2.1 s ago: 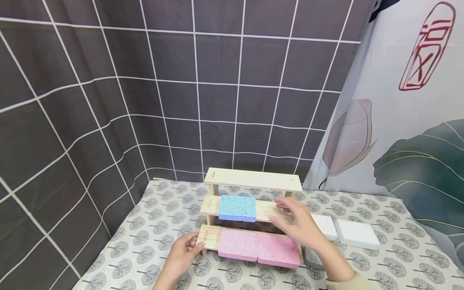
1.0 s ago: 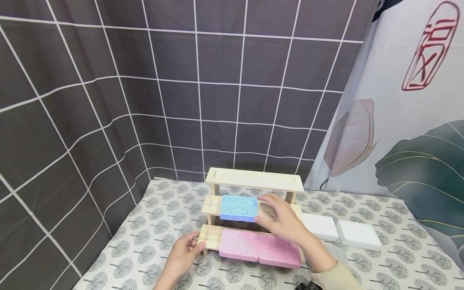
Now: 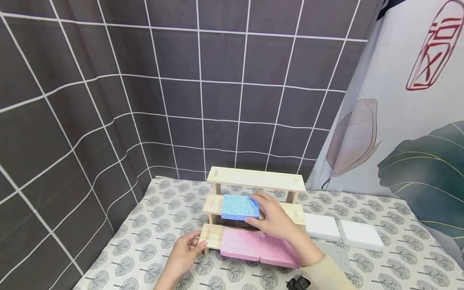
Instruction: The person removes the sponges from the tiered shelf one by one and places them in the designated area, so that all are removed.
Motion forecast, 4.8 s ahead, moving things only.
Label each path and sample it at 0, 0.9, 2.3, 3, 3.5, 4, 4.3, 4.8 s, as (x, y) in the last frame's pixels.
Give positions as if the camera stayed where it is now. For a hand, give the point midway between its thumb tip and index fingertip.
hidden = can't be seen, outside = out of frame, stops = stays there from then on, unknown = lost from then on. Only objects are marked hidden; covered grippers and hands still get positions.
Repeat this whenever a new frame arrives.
blue sponge: (241, 206) (248, 209) (270, 213) (278, 214) (287, 216) (296, 219) (301, 220) (314, 225)
right hand: (250, 208) (258, 210) (281, 216) (290, 218) (299, 219) (308, 222) (313, 224) (326, 229)

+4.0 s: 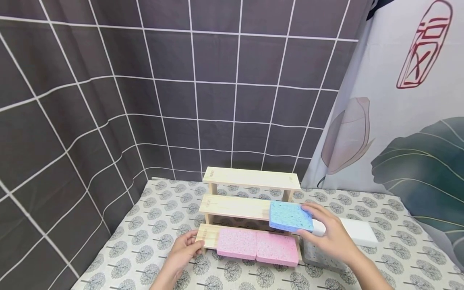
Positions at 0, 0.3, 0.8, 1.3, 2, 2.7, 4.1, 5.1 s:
blue sponge: (291, 217) (297, 218) (310, 223) (322, 227) (335, 231) (351, 243) (378, 259) (376, 266)
right hand: (303, 220) (308, 221) (321, 226) (332, 230) (348, 236) (362, 245) (390, 263) (386, 258)

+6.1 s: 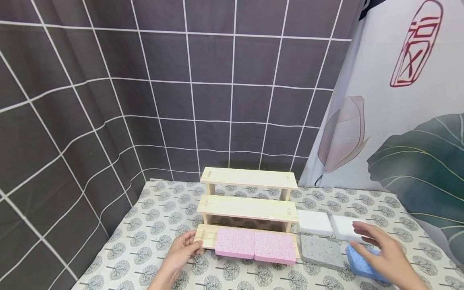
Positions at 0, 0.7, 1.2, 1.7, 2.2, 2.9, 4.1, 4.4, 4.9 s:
pink sponge: (275, 247) (275, 247) (275, 247) (275, 247) (275, 247) (275, 248) (282, 246) (286, 246) (293, 249)
right hand: (355, 234) (326, 231) (317, 232) (309, 231) (300, 236) (286, 242) (285, 249) (290, 248) (297, 251)

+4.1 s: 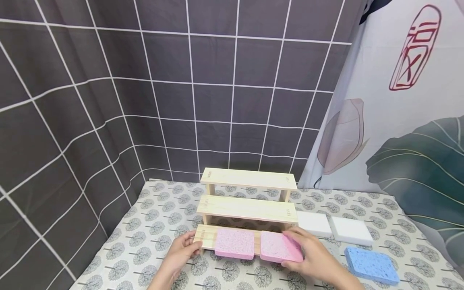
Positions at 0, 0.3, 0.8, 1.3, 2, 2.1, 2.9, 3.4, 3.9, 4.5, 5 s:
pink sponge: (281, 247) (286, 247) (292, 249) (300, 250) (316, 256) (318, 257) (328, 272) (327, 278) (325, 282) (321, 281) (321, 281)
right hand: (285, 250) (289, 249) (296, 252) (303, 254) (320, 261) (322, 262) (333, 278) (331, 284) (329, 285) (309, 254) (289, 244)

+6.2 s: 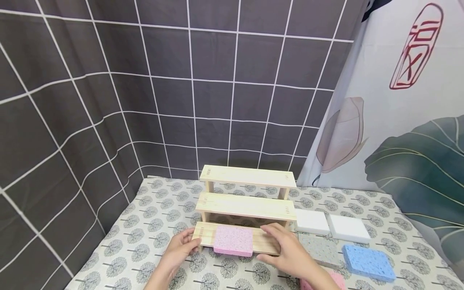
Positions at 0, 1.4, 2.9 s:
light pink speckled sponge: (233, 240) (233, 240) (300, 249)
right hand: (261, 243) (238, 241) (303, 251)

